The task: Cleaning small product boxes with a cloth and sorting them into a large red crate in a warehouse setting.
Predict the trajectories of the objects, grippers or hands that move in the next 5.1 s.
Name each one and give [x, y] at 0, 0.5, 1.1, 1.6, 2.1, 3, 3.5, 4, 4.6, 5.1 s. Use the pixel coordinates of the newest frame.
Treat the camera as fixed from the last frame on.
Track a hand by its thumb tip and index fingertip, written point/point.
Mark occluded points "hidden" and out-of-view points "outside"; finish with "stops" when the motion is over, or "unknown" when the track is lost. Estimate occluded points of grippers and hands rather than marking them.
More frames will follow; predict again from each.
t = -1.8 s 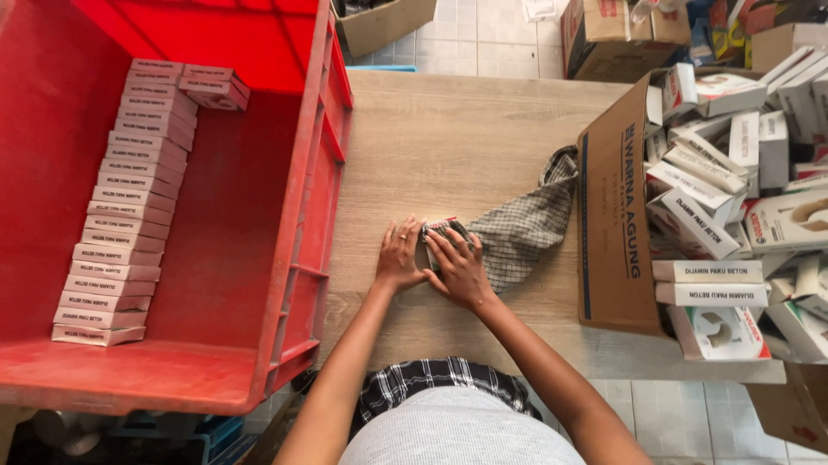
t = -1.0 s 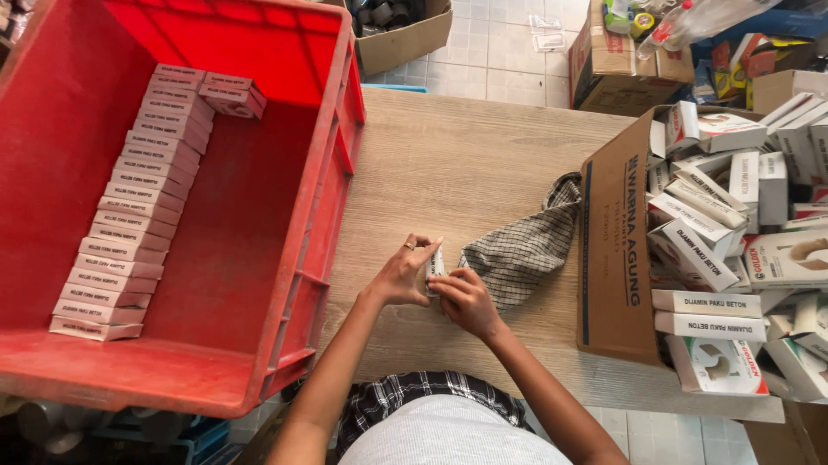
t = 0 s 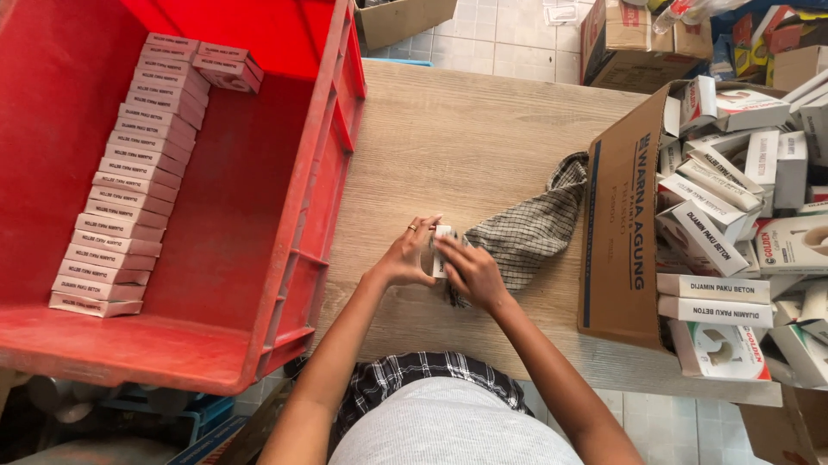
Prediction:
grey checkered cloth: [528, 236] [523, 242] [535, 234] [529, 237] [532, 237] [532, 249] [535, 250] [535, 251] [547, 239] [526, 248]
small white product box: [441, 251] [443, 253] [447, 255] [446, 257] [443, 253] [447, 235] [444, 236] [446, 234] [439, 249] [440, 261]
left hand: [430, 287]/[440, 218] [432, 285]/[441, 219] [432, 286]/[451, 247] [434, 286]/[450, 247] [432, 285]/[448, 241] [444, 231]/[425, 205] [442, 232]/[409, 205] [443, 232]/[410, 211] [435, 254]/[415, 225] [410, 281]/[416, 240]
right hand: [445, 268]/[433, 248] [457, 276]/[442, 265] [473, 221]/[452, 228] [475, 204]/[448, 220] [465, 230]/[461, 230] [480, 251]/[479, 237] [484, 243]/[474, 221] [456, 250]/[468, 232] [494, 269]/[499, 253] [413, 303]/[416, 267]

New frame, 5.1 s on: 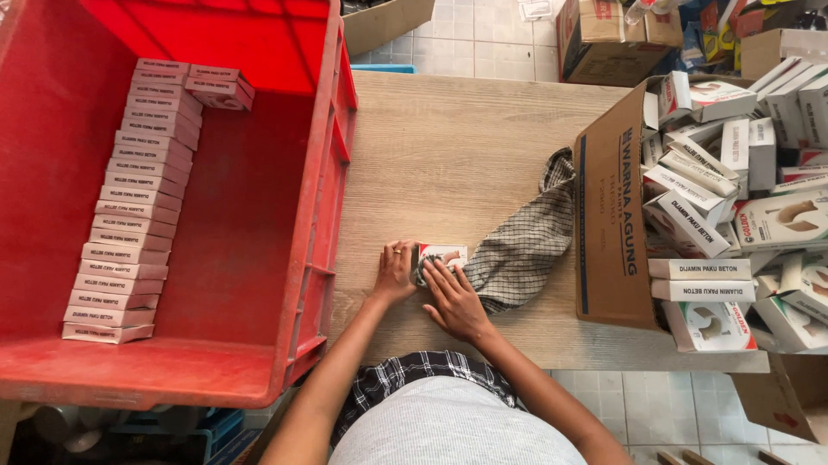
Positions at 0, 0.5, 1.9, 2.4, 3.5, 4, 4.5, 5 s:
grey checkered cloth: [525, 245] [521, 240] [521, 229] [532, 238] [520, 239] [512, 241] [517, 226] [521, 223]
left hand: [415, 284]/[418, 244] [425, 284]/[415, 245] [422, 274]/[430, 232] [421, 272]/[432, 234] [430, 283]/[442, 232] stops
right hand: [422, 305]/[422, 271] [450, 241]/[446, 238] [428, 291]/[424, 256] [438, 292]/[424, 267] [434, 287]/[424, 274] [439, 276]/[431, 251] [432, 268]/[436, 237] [428, 275]/[431, 243]

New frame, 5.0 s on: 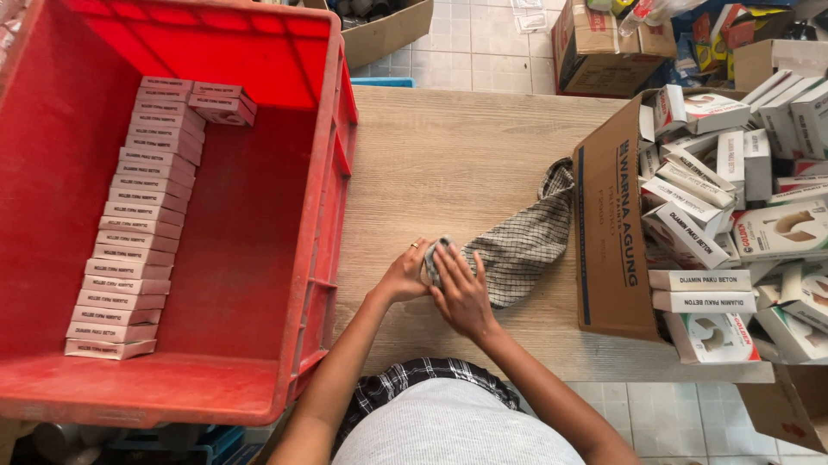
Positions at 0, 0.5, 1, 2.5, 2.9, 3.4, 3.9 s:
grey checkered cloth: [521, 247] [538, 241] [538, 241] [555, 268] [588, 344] stops
small white product box: [433, 262] [440, 260] [437, 270] [448, 277] [449, 279] [448, 283] [421, 227]
left hand: [433, 295]/[439, 244] [443, 286]/[425, 243] [432, 295]/[425, 254] [431, 298]/[428, 258] [434, 288]/[419, 263] [439, 291]/[422, 267] [416, 273]/[376, 232]
right hand: [429, 286]/[432, 255] [488, 276]/[491, 266] [454, 281]/[458, 255] [469, 302]/[477, 280] [469, 289]/[481, 267] [450, 298]/[471, 271] [445, 268]/[469, 215]

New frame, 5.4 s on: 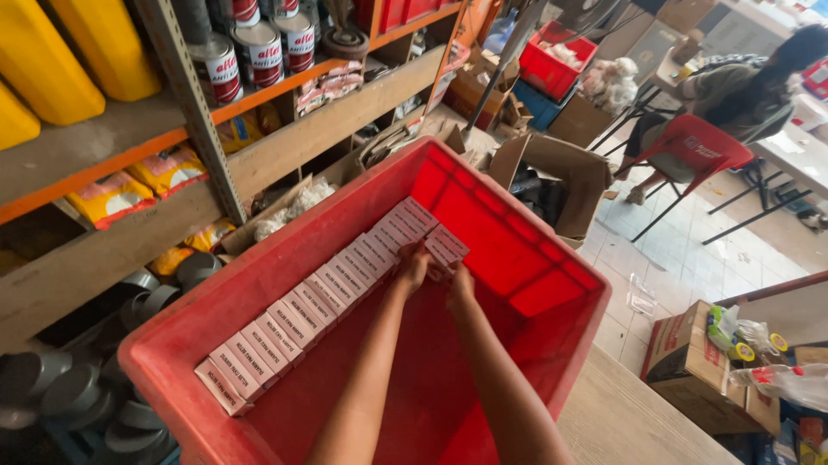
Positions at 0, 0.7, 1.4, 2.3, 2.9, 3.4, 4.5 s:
left hand: [435, 262]/[429, 243] [434, 274]/[424, 253] [442, 285]/[433, 261] outside outside outside outside
right hand: [450, 262]/[449, 266] [464, 262]/[452, 265] [466, 262]/[463, 269] outside outside outside outside

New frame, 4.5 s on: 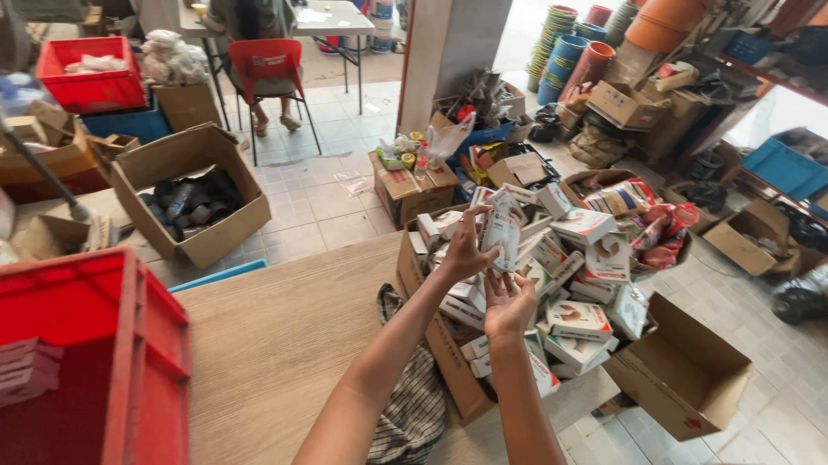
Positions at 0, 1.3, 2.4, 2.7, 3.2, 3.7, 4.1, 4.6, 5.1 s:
grey checkered cloth: [411, 394] [411, 394] [391, 372] stops
small white product box: [499, 235] [294, 396] [305, 413] stops
left hand: [496, 250]/[489, 207] [277, 394]/[271, 375] [305, 456]/[285, 398] stops
right hand: [516, 274]/[517, 271] [318, 414]/[319, 404] [292, 432]/[285, 429] [295, 458]/[287, 447] [291, 454]/[282, 424] [305, 443]/[290, 425] [306, 454]/[289, 431] [312, 429]/[298, 410] [311, 423]/[293, 410]

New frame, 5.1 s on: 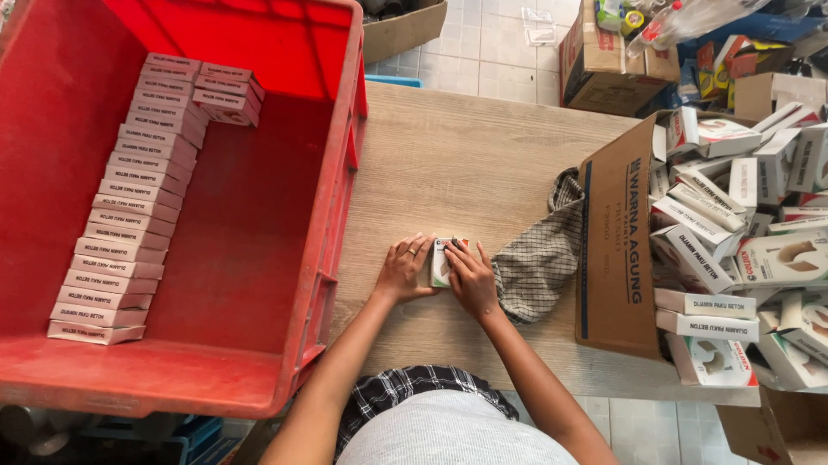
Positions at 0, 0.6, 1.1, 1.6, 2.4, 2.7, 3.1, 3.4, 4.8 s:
right hand: [453, 269]/[443, 250] [436, 274]/[435, 252] [439, 302]/[436, 273] [438, 296]/[452, 256] [440, 304]/[451, 275] [460, 296]/[467, 272] [462, 291]/[465, 272] [444, 306]/[443, 283] [447, 268]/[456, 243]

